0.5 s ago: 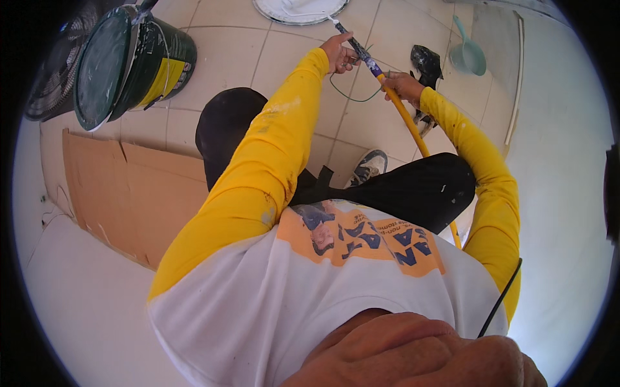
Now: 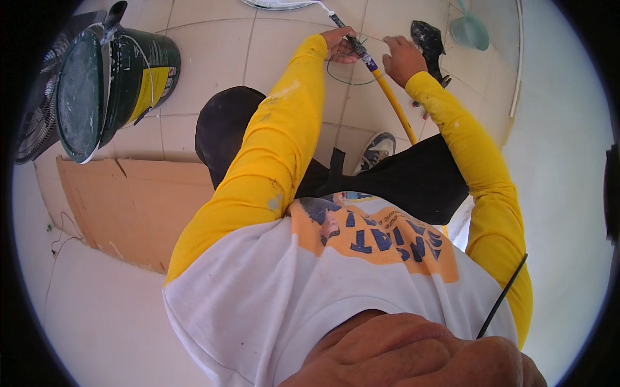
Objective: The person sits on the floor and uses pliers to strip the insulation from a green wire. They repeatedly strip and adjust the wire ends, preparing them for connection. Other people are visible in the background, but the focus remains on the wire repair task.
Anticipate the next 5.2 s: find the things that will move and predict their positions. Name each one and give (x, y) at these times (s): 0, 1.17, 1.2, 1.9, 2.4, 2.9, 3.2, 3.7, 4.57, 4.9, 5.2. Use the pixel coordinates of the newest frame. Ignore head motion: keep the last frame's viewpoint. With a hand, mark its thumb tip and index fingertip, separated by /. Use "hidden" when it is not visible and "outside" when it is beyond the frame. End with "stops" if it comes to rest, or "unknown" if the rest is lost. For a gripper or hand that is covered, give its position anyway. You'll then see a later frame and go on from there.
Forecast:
green wire: (347, 82) (371, 35) (372, 36) (392, 65) (393, 67) (391, 75) (391, 73) (386, 69) (390, 74) stops
left hand: (357, 34)/(359, 48) (351, 38)/(356, 44) (351, 38)/(357, 45) (350, 43)/(361, 48) (346, 39)/(358, 45) stops
right hand: (385, 57)/(384, 45) (379, 28)/(383, 26) (380, 28)/(384, 26) (377, 27)/(372, 19) (391, 45)/(388, 41) (371, 46)/(362, 40) (371, 43)/(359, 36) (365, 42)/(365, 40) (366, 44)/(361, 40) (367, 43)/(366, 42) (364, 46)/(365, 44)

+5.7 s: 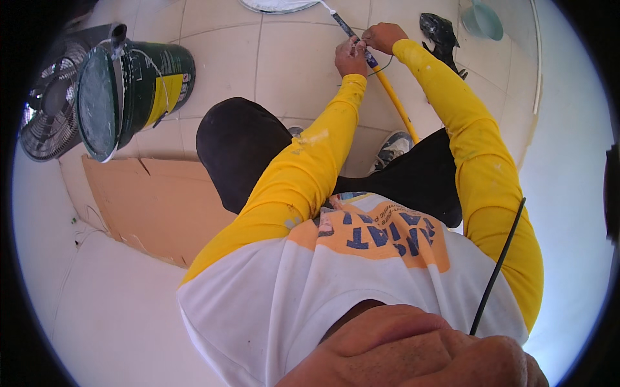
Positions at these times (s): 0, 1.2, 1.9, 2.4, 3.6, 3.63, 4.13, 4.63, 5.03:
paint roller on yellow extension pole: (371, 60) (362, 47) (360, 53) (375, 66) (375, 70) (375, 70) (375, 67) (377, 70) (368, 53)
green wire: (386, 66) (349, 79) (308, 42) (312, 62) (319, 77) (317, 74) (313, 67) (306, 81) (347, 66)
left hand: (356, 44)/(352, 40) (359, 36)/(353, 38) (355, 41)/(351, 38) (357, 65)/(356, 57) (359, 57)/(369, 58) (360, 57)/(370, 58) (360, 53)/(368, 57) (363, 55)/(372, 54) (368, 39)/(360, 37)
right hand: (365, 41)/(369, 41) (366, 52)/(368, 52) (350, 62)/(351, 65) (373, 45)/(366, 39) (376, 58)/(373, 54) (376, 58)/(373, 54) (378, 59)/(376, 55) (373, 65)/(370, 57) (367, 62)/(368, 61)

